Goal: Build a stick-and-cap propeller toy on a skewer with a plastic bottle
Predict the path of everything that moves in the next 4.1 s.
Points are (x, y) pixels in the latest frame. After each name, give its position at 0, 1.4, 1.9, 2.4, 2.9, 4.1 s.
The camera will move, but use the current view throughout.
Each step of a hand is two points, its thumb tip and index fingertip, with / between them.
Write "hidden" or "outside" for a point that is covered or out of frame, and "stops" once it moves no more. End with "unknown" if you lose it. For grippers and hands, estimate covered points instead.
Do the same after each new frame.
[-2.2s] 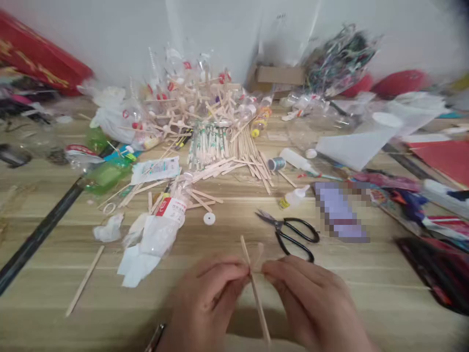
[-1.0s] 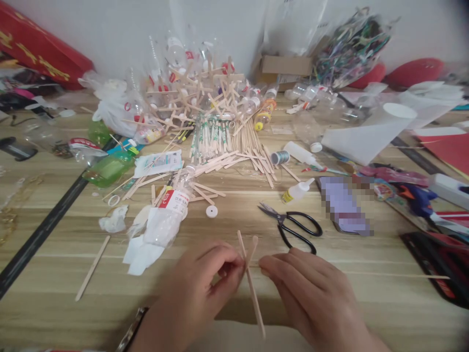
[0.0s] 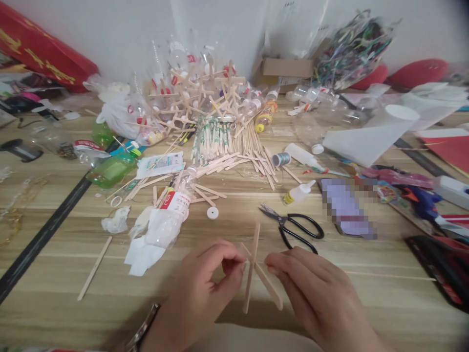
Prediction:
long bamboo skewer: hidden (362, 282) (359, 270) (347, 258) hidden (348, 265)
left hand: (234, 260)/(244, 266) (242, 267)/(247, 275) (244, 259)/(249, 267) (233, 252)/(242, 257) (233, 259)/(245, 265) (238, 263)/(243, 271)
right hand: (281, 267)/(267, 268) (282, 275)/(264, 275) (279, 261)/(265, 269) (283, 259)/(269, 264) (284, 271)/(261, 266) (280, 267)/(259, 261)

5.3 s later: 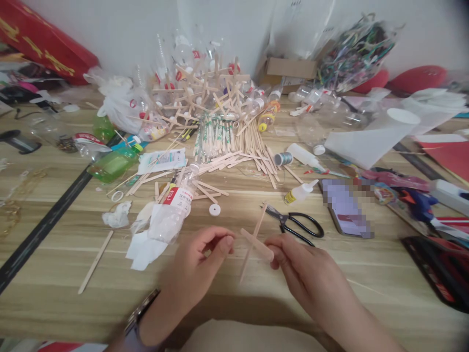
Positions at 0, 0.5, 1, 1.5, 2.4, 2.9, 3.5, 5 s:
crossed popsicle-stick propeller: (254, 242) (250, 248) (255, 250) (261, 249) (252, 209) (267, 239) (263, 256) (260, 262)
left hand: (229, 237)/(235, 238) (237, 246)/(246, 251) (240, 252)/(247, 259) (234, 251)/(231, 260) (253, 234)/(250, 256) (243, 236)/(249, 240) (248, 251)/(260, 261) (244, 259)/(251, 270)
right hand: (280, 245)/(268, 256) (278, 251)/(272, 266) (273, 254)/(273, 267) (278, 256)/(276, 266) (261, 216)/(263, 228) (279, 244)/(277, 260) (284, 259)/(278, 271) (291, 269)/(281, 284)

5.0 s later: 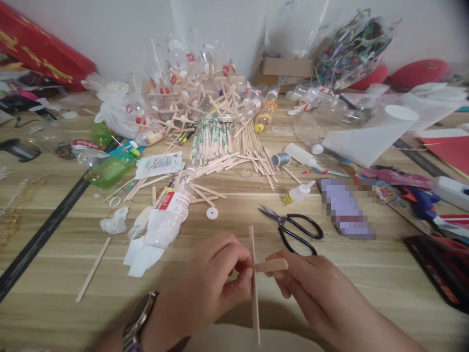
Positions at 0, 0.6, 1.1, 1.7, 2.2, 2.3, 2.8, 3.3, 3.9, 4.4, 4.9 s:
crossed popsicle-stick propeller: (255, 268) (289, 156) (330, 146) (456, 131) (455, 126) (456, 125) (268, 177) (266, 184) (257, 199) (245, 203) (237, 193)
long bamboo skewer: hidden (281, 229) (294, 191) (350, 181) (348, 179) (349, 179) (252, 200) (241, 231) (223, 267) (210, 263) (211, 249)
white bottle cap with hole: (212, 213) (212, 213) (212, 213) (231, 224) (239, 231) (239, 232) (239, 223) (260, 197) (256, 203) (243, 207) (236, 196)
left hand: (239, 265)/(246, 276) (270, 264)/(270, 252) (236, 224)/(231, 219) (226, 231)/(230, 225) (234, 241)/(239, 232) (235, 241)/(239, 232) (241, 228)/(242, 215) (231, 249)/(230, 233) (224, 265)/(231, 265) (240, 218)/(241, 229) (232, 209)/(237, 210)
right hand: (287, 275)/(277, 290) (282, 168)/(285, 175) (279, 198)/(272, 208) (337, 177)/(324, 185) (331, 174)/(321, 183) (331, 175)/(323, 183) (245, 219)/(239, 215) (256, 200)/(246, 208) (250, 205)/(242, 211) (245, 220)/(238, 230) (294, 192)/(313, 180)

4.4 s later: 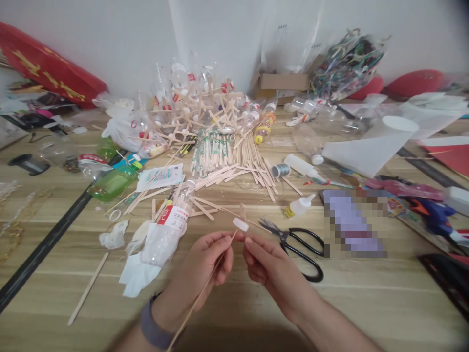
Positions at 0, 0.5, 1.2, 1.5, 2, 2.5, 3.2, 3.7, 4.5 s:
crossed popsicle-stick propeller: (243, 218) (236, 207) (225, 202) (226, 204) (224, 201) (231, 202) (214, 211) (230, 214) (232, 213)
long bamboo skewer: (207, 284) (209, 267) (201, 269) (201, 273) (200, 273) (212, 277) (196, 284) (185, 301) (200, 290)
white bottle cap with hole: (240, 224) (234, 211) (223, 206) (223, 209) (222, 206) (231, 207) (212, 219) (226, 225) (228, 226)
small glue bottle with yellow label: (299, 206) (299, 206) (311, 200) stops
thin tan string: hidden hidden hidden hidden (247, 215) (245, 241) (232, 240) (236, 249) (246, 248)
left hand: (238, 235)/(240, 246) (231, 224)/(236, 225) (224, 219)/(225, 221) (224, 223)/(226, 226) (220, 220)/(225, 220) (230, 220)/(233, 219) (215, 223)/(203, 241) (225, 232)/(227, 222) (228, 229)/(230, 227)
right hand: (243, 236)/(237, 247) (295, 206)/(314, 193) (298, 216)/(297, 219) (269, 195)/(269, 195) (262, 227)/(260, 232) (267, 221)/(259, 216) (303, 280)/(283, 254) unknown

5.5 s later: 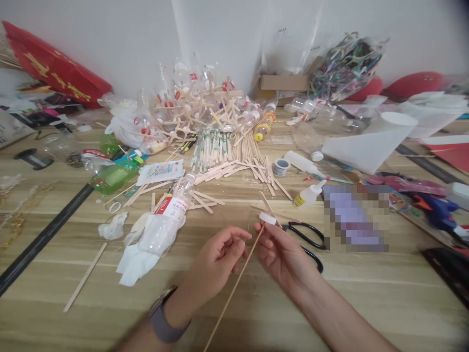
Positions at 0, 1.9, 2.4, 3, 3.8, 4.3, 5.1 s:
crossed popsicle-stick propeller: (270, 212) (418, 191) hidden hidden (294, 181) (300, 180) (287, 185)
long bamboo skewer: (239, 279) (321, 220) (327, 218) (334, 216) (256, 229) (255, 225) (247, 226)
white bottle cap with hole: (267, 218) (391, 190) (399, 188) (408, 186) (289, 185) (295, 185) (282, 187)
clear plastic bottle with red-and-white label: (167, 216) (176, 204) (177, 253) (205, 265) (224, 261) (218, 264) (212, 268)
left hand: (245, 240)/(250, 239) (175, 217)/(162, 196) (151, 271)/(166, 233) (175, 298)/(186, 245) (224, 269)/(225, 264) (218, 277)/(223, 262) (208, 275)/(214, 272)
right hand: (263, 220)/(261, 223) (364, 196)/(374, 193) unknown

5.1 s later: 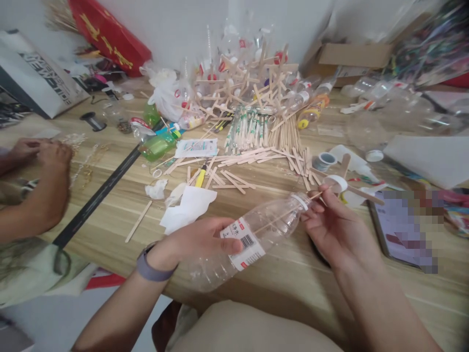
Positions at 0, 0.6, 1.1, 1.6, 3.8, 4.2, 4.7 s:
crossed popsicle-stick propeller: (345, 182) (337, 181) (337, 182) (338, 182) (272, 184) (268, 185) (264, 180)
long bamboo skewer: (284, 214) (280, 218) (280, 219) (281, 219) (239, 232) (237, 234) (234, 230)
white bottle cap with hole: (336, 183) (329, 183) (329, 184) (330, 184) (267, 191) (263, 192) (260, 187)
clear plastic bottle with red-and-white label: (248, 242) (250, 243) (250, 243) (250, 243) (211, 267) (209, 270) (207, 267)
thin tan string: hidden hidden hidden hidden (272, 226) (276, 216) (278, 210)
left hand: (248, 246)/(246, 245) (251, 247)/(250, 248) (251, 248)/(250, 247) (251, 247)/(249, 246) (262, 215)/(256, 225) (259, 216)/(253, 227) (254, 211)/(250, 222)
right hand: (319, 184)/(322, 188) (311, 186)/(316, 188) (312, 187)/(318, 189) (315, 186)/(320, 188) (270, 231)/(263, 233) (263, 237)/(257, 236) (264, 233)/(260, 236)

